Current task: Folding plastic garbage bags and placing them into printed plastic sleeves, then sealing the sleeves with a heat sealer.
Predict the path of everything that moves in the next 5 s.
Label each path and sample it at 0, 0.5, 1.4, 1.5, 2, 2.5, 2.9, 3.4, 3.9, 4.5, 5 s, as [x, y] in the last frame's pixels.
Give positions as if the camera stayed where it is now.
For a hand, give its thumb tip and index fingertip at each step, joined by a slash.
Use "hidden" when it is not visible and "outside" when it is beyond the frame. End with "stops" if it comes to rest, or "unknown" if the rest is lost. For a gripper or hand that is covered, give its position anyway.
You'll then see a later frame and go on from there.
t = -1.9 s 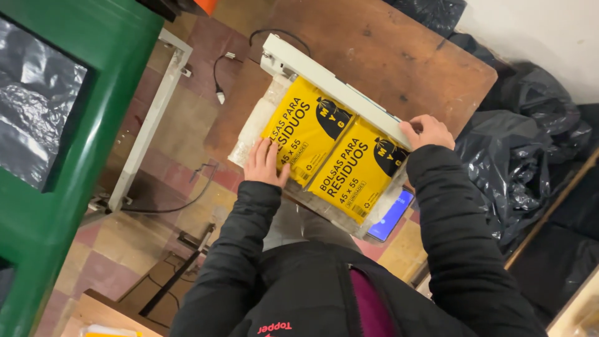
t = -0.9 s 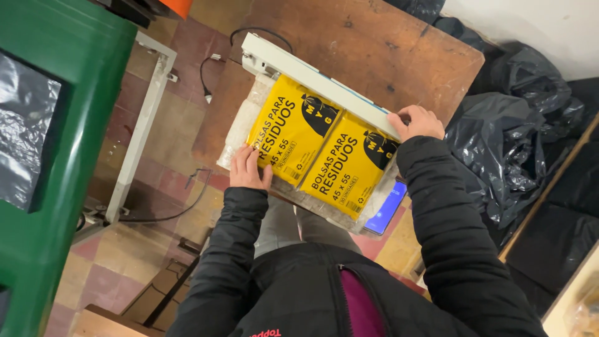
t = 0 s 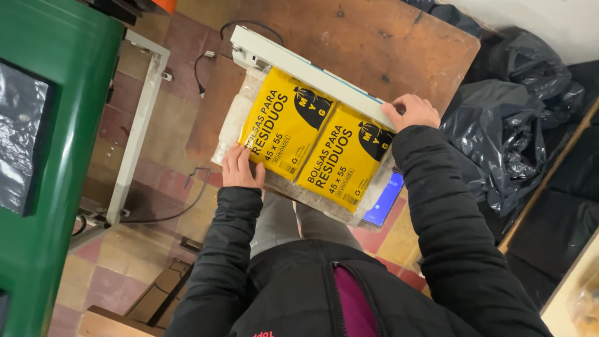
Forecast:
white heat sealer arm: [320, 81] [320, 79] [355, 110] [355, 110] [355, 110] [355, 110] [355, 110] hidden hidden hidden hidden
yellow pack of garbage bags: [285, 124] [285, 120] [298, 93] [300, 92] [298, 131] [285, 162] [167, 264] outside outside outside outside
yellow pack of garbage bags: [345, 157] [345, 157] [345, 157] [345, 157] [364, 176] [325, 240] [202, 287] outside outside outside hidden
left hand: [260, 164]/[248, 149] [262, 162]/[250, 147] [274, 141]/[262, 125] [277, 138]/[264, 122] [288, 134]/[259, 112] [272, 168]/[270, 151] [146, 309]/[137, 292] outside outside outside outside
right hand: [385, 107]/[396, 108] [382, 100]/[395, 100] [384, 185]/[404, 186] [387, 183]/[407, 185] [379, 169]/[393, 164] [349, 187]/[362, 168] [268, 204]/[269, 191] outside outside outside outside

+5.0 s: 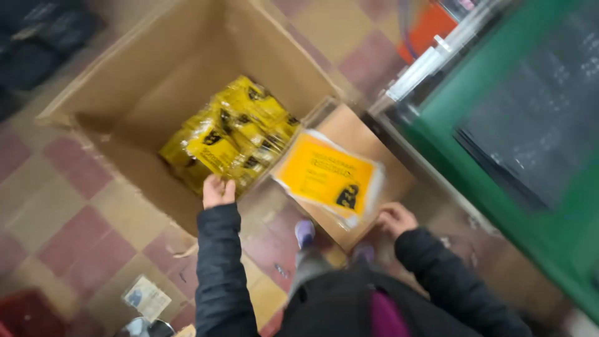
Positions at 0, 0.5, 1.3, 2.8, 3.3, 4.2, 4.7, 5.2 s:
stack of black garbage bags: [538, 122] [540, 121] [539, 164] [561, 177] [564, 179] [563, 203] outside outside
left hand: [233, 179]/[217, 172] [504, 225]/[526, 199] [516, 213]/[528, 205] [556, 110]/[553, 103] [566, 199]/[588, 168] [542, 169]/[534, 156] unknown
right hand: [382, 214]/[380, 208] [563, 227]/[541, 225] [571, 272]/[563, 287] outside [590, 185]/outside [571, 243]/[562, 239] outside outside

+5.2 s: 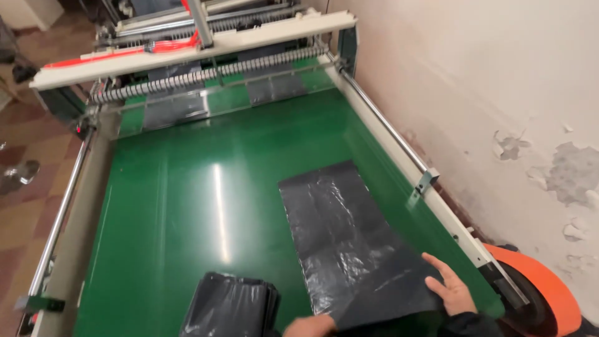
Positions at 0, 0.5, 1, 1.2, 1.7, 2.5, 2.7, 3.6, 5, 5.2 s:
stack of black garbage bags: [356, 248] [330, 227] [331, 225] [336, 241] [337, 241] [368, 267] [358, 284] [375, 284] outside [381, 329]
yellow printed plastic sleeve: hidden hidden hidden hidden hidden hidden hidden outside [297, 262] [297, 247]
right hand: [428, 274]/[429, 255] [347, 188]/[369, 174] [353, 179]/[353, 171] [387, 232]/[377, 222] [346, 285]/[335, 257] [401, 296]/[398, 292] [393, 284]/[405, 258] [380, 269]/[379, 263] [417, 327]/[408, 311] [406, 322]/[399, 311]

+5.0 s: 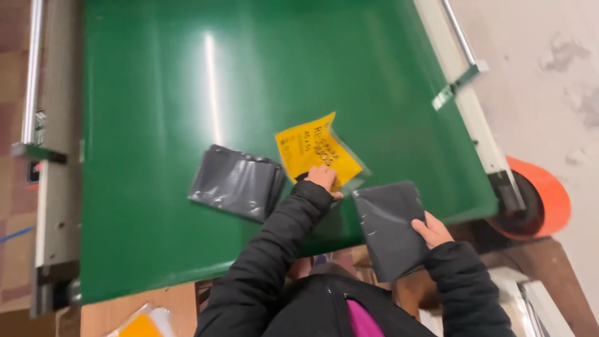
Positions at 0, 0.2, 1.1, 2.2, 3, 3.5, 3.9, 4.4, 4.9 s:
stack of black garbage bags: [237, 183] [237, 183] [237, 183] [239, 202] [286, 190] [291, 200] [296, 206] [303, 214] [290, 227]
stack of black garbage bags: [393, 229] [383, 221] [343, 227] hidden hidden hidden hidden hidden hidden
yellow printed plastic sleeve: [318, 153] [315, 141] [325, 159] [335, 167] stops
yellow printed plastic sleeve: [142, 326] [142, 326] [142, 326] [142, 326] outside outside outside [216, 162] [223, 159]
left hand: [340, 193]/[333, 181] [343, 177]/[339, 175] [307, 202]/[300, 198] [210, 191]/[205, 182] [150, 319]/[147, 325] [142, 320]/[142, 324] outside [252, 187]/[251, 187] [274, 187]/[266, 178]
right hand: [413, 221]/[407, 207] [405, 216]/[398, 207] [362, 191]/[364, 196] [260, 198]/[259, 164] [281, 190]/[285, 183] [290, 193]/[293, 183] unknown

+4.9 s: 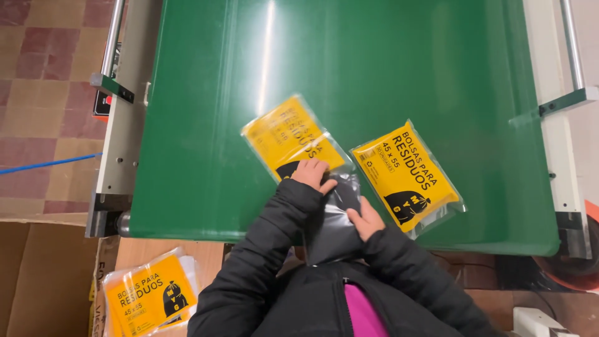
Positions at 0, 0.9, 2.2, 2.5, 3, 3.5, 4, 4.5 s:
stack of black garbage bags: [332, 220] [324, 247] hidden hidden hidden hidden hidden hidden
yellow printed plastic sleeve: [407, 178] [407, 178] [513, 220] [471, 182] [384, 149] [339, 171] [351, 145] [351, 145]
yellow printed plastic sleeve: [292, 142] [312, 199] [340, 120] [344, 85] [346, 177] [394, 150] stops
stack of black garbage bags: hidden hidden [237, 114] [237, 114] [237, 114] [237, 114] [220, 109] [224, 122]
left hand: [333, 180]/[326, 169] [292, 243]/[290, 241] [327, 71]/[321, 68] [325, 114]/[322, 110] [321, 200]/[318, 196] [278, 210]/[275, 205] [244, 217]/[241, 196] [241, 209]/[238, 207]
right hand: [348, 209]/[349, 194] [357, 228]/[360, 229] [575, 188]/[561, 201] [565, 165]/[547, 181] [450, 143]/[442, 152] [393, 200]/[388, 205] [285, 200]/[290, 187] [283, 170]/[287, 188]

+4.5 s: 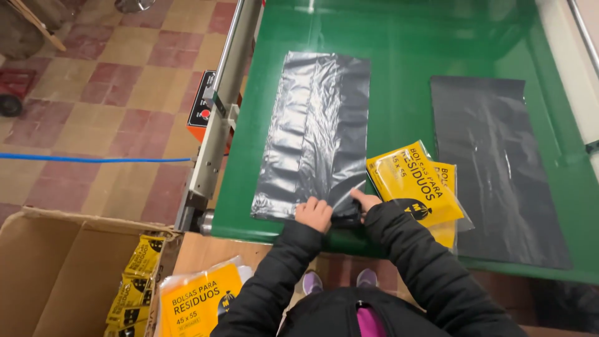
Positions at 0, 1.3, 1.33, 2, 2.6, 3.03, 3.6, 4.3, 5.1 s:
stack of black garbage bags: [315, 139] [311, 138] [312, 138] [302, 131] [308, 155] [313, 165] [340, 186] [350, 180] [327, 188]
yellow printed plastic sleeve: [201, 300] [201, 300] [201, 300] [201, 300] [201, 300] [201, 300] [201, 300] [201, 300] [219, 304]
left hand: [327, 216]/[326, 213] [268, 140]/[265, 135] [267, 140]/[264, 136] [264, 134]/[256, 135] [263, 137]/[261, 134] [308, 194]/[302, 163] [322, 195]/[322, 203] [330, 162]/[323, 154] [248, 290]/[237, 289]
right hand: [355, 188]/[355, 206] [338, 107]/[356, 100] [335, 103]/[355, 93] [332, 95]/[334, 91] [338, 175]/[335, 153] [329, 167]/[335, 141] [343, 231]/[332, 219] [370, 179]/[384, 154] [343, 177]/[344, 175]

